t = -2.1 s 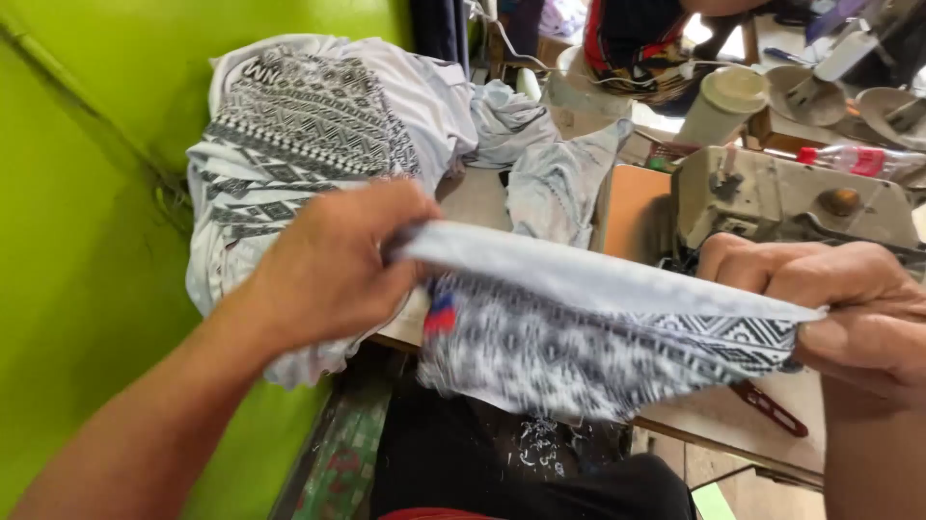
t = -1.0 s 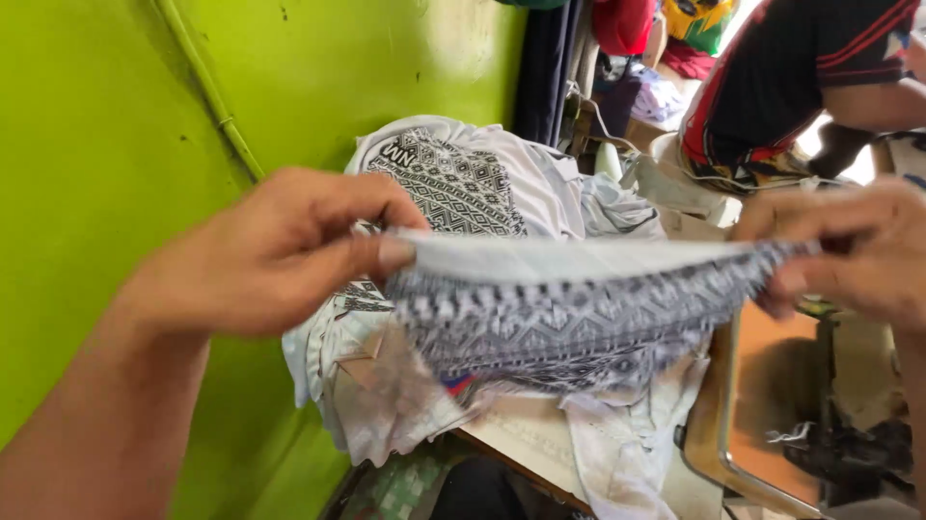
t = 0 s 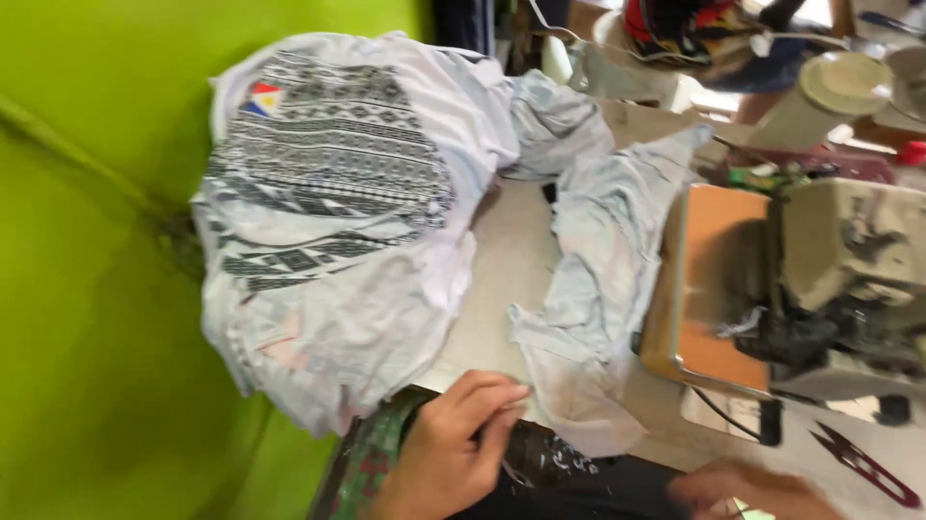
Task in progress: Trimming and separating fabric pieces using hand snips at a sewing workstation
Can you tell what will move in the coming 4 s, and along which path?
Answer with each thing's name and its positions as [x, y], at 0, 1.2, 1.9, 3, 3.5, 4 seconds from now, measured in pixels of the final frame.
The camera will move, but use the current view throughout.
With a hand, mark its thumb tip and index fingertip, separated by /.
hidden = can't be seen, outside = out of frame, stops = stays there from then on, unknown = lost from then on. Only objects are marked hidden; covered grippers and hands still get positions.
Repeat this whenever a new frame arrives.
red-handled thread snips: [861, 465] hidden [534, 433] [590, 398] [633, 424] [576, 456]
patterned sleeve piece with lettering: [576, 387] [564, 389] [507, 447] [501, 446] [456, 355] [456, 355]
patterned sleeve piece with flag: hidden [559, 327] [559, 327] [559, 327] [556, 349] [540, 483]
left hand: [504, 404]/[521, 387] [534, 391]/[529, 389] [509, 425]/[509, 431] [479, 382]/[481, 388] [578, 327]/[559, 324] [536, 431]/[534, 441]
right hand: outside/[690, 493] [735, 512]/[701, 483] [543, 432]/[531, 461] [596, 397]/[588, 429] [648, 408]/[613, 438] [580, 432]/[560, 467]

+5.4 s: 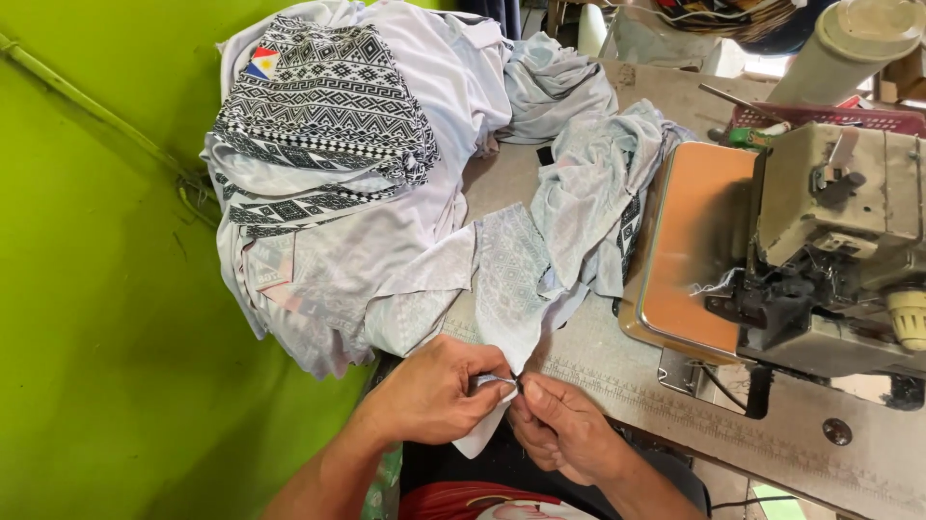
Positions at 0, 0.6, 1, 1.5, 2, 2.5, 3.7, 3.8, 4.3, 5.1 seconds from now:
red-handled thread snips: [524, 393] [567, 341] [572, 340] [573, 352] [592, 364] stops
patterned sleeve piece with lettering: [420, 296] [432, 283] [438, 275] [445, 267] [454, 278] [452, 304] [480, 446] [483, 443] [337, 394] [309, 99]
patterned sleeve piece with flag: [485, 416] [460, 341] [472, 321] [459, 349] stops
left hand: [499, 385]/[496, 396] [464, 269]/[468, 270] [474, 225]/[472, 227] [450, 270]/[439, 261] [457, 259]/[456, 264] [431, 261]/[438, 273] [343, 454]/[360, 462] [317, 429]/[347, 437] outside/[130, 474] [229, 162]/[248, 155]
right hand: [527, 385]/[530, 417] [540, 349]/[530, 340] [572, 350]/[556, 315] [559, 359]/[565, 335] [479, 296]/[470, 293] [494, 285]/[498, 295] [651, 417]/[660, 449] [650, 432]/[622, 438] [607, 358]/[606, 387] [417, 134]/[397, 129]

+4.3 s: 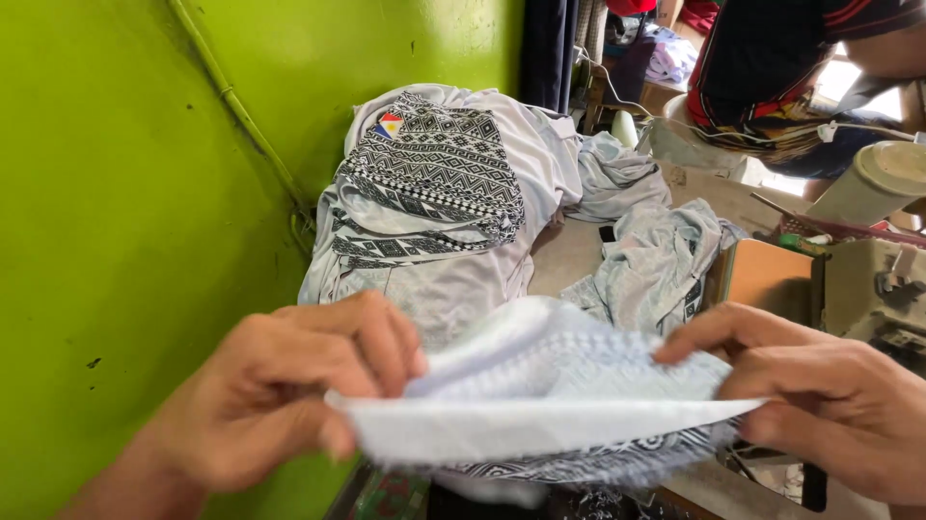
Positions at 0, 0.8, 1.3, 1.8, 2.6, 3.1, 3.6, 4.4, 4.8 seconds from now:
patterned sleeve piece with lettering: [543, 397] [429, 162] [430, 174] stops
patterned sleeve piece with flag: [537, 398] [537, 398] [589, 408] [512, 346] [561, 406] [551, 386] [591, 432] [548, 379] [572, 439]
left hand: [365, 444]/[387, 437] [343, 202]/[358, 198] [585, 390]/[581, 365] [478, 270]/[474, 266] [572, 373]/[566, 383] [546, 340]/[549, 355] [532, 430]/[544, 422] [459, 333]/[482, 339] [421, 383]/[420, 384]
right hand: [734, 408]/[717, 440] [518, 202]/[503, 196] [630, 377]/[613, 366] [644, 432]/[641, 411] [574, 383]/[577, 381] [589, 397]/[586, 358] [670, 387]/[645, 375] [651, 474]/[651, 444] [717, 464]/[690, 461]

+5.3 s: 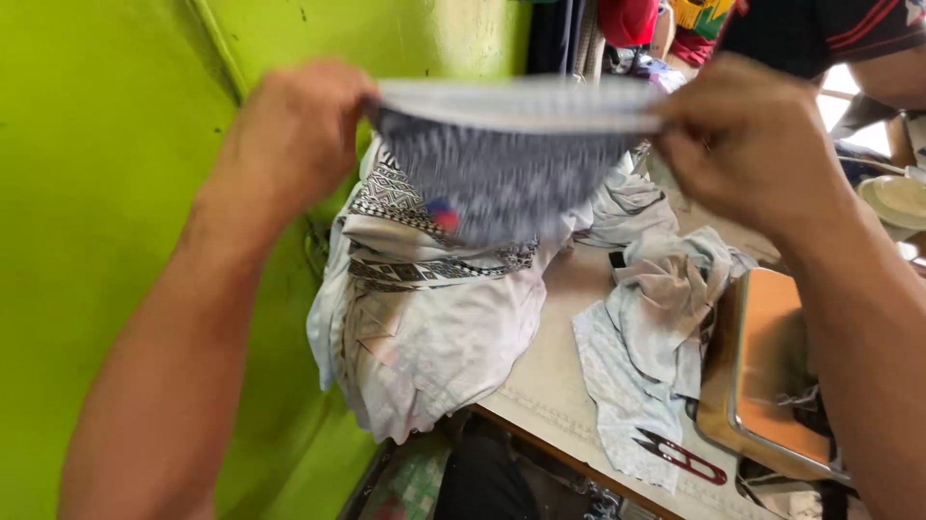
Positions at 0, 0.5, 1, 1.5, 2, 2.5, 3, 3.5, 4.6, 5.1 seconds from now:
red-handled thread snips: [680, 456] [675, 466] [669, 476] [677, 492] [665, 478] [596, 437] [590, 423] [592, 414] [670, 408] [867, 491]
patterned sleeve piece with flag: [506, 152] [443, 193] stops
pale inside-out sleeve piece: [625, 397] [625, 397] [635, 397] [587, 363] [626, 430] [592, 451] [592, 460] [602, 462] [578, 353] [540, 358]
pale inside-out sleeve piece: hidden hidden hidden [775, 365] [775, 365] [775, 365] [775, 365] [775, 365] [710, 409] [853, 482]
left hand: [347, 112]/[369, 118] [393, 267]/[408, 253] [593, 426]/[608, 416] [633, 415]/[602, 380] [610, 397]/[607, 407] [588, 397]/[587, 407] [591, 400]/[593, 401] [610, 406]/[615, 411] [591, 341]/[598, 330] [618, 401]/[623, 359]
right hand: [656, 135]/[638, 129] [548, 385]/[532, 380] [690, 498]/[682, 472] [710, 492]/[684, 473] [698, 456]/[651, 472] [624, 414]/[593, 442] [621, 409]/[591, 433] [626, 416]/[603, 440] [685, 422]/[684, 400] [832, 476]/[834, 458]

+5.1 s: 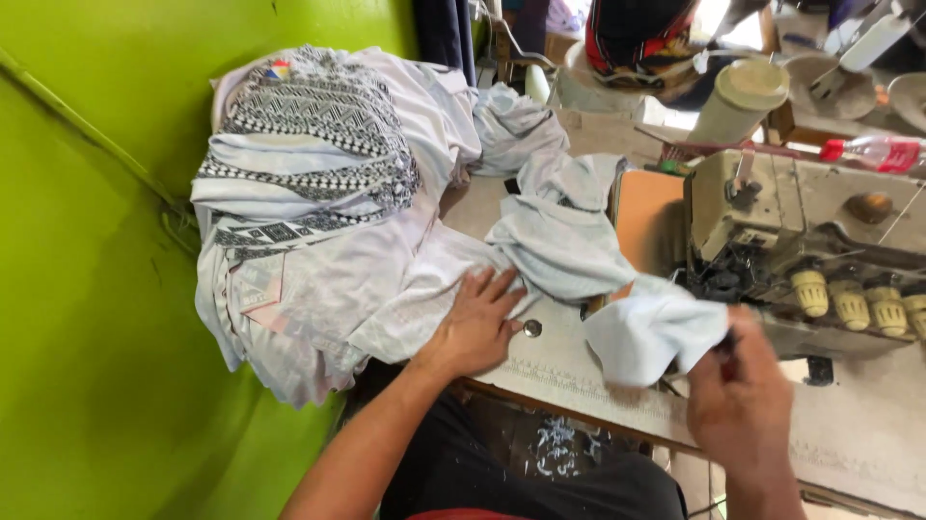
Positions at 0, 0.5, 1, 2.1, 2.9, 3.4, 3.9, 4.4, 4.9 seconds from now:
red-handled thread snips: [728, 347] hidden hidden [520, 344] [517, 341] [576, 348] [593, 370] [562, 315] [581, 350]
pale inside-out sleeve piece: [654, 332] [595, 369] [563, 377] [506, 362] [524, 369] [512, 273] [506, 278] stops
pale inside-out sleeve piece: [561, 248] [561, 248] [561, 248] [561, 248] [561, 248] [561, 248] [556, 295] [541, 296] [544, 311]
left hand: [517, 315]/[521, 276] [603, 280]/[602, 276] [513, 308]/[514, 300] [501, 328]/[497, 306] [506, 334]/[510, 331] [437, 205]/[441, 189] [561, 258]/[556, 255] [531, 263]/[532, 268] [540, 268]/[538, 277]
right hand: [684, 338]/[685, 322] [596, 362]/[592, 348] [583, 352]/[555, 338] [528, 332]/[506, 356] [525, 340]/[513, 363] [584, 344]/[563, 365] [606, 355]/[569, 364] [582, 309]/[539, 317] [595, 339]/[554, 348]

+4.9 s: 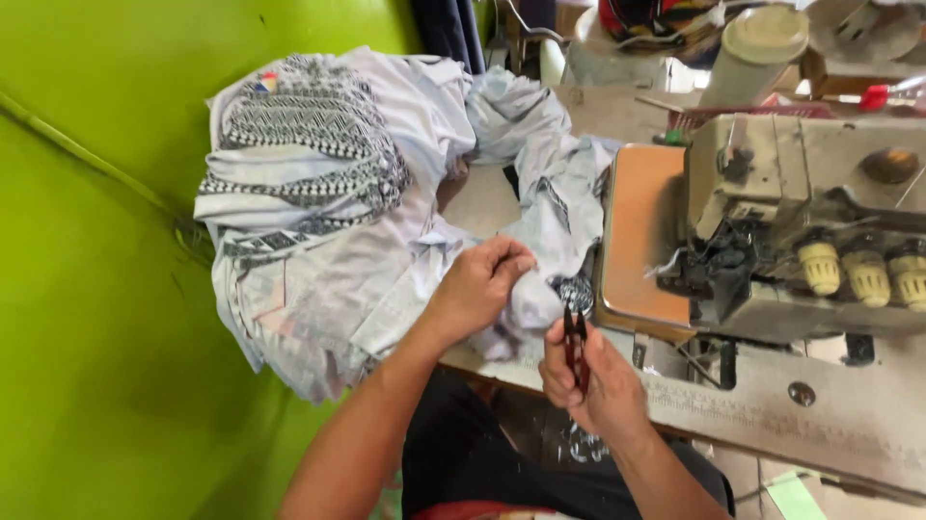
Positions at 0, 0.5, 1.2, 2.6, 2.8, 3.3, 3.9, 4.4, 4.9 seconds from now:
red-handled thread snips: [576, 347] [555, 360] [500, 371] [570, 357] [577, 373] [617, 381] [548, 382] [532, 364] [576, 374]
pale inside-out sleeve piece: [521, 311] [494, 359] [465, 336] [425, 252] [427, 257] [429, 296] stops
pale inside-out sleeve piece: hidden [535, 293] [535, 293] [535, 293] [535, 293] [531, 304] [522, 377] [515, 384] [478, 305]
left hand: [530, 265]/[530, 274] [506, 347]/[515, 314] [473, 352]/[489, 315] [376, 176]/[380, 111] [419, 193]/[436, 157] [540, 308]/[528, 312] [516, 343]/[518, 348] [521, 358]/[516, 362] [424, 245]/[429, 239]
right hand: [589, 334]/[548, 345] [566, 346]/[532, 362] [511, 365]/[485, 390] [580, 353]/[555, 371] [585, 360]/[560, 375] [626, 369]/[597, 382] [558, 368]/[530, 394] [543, 370]/[521, 388] [585, 368]/[563, 387]

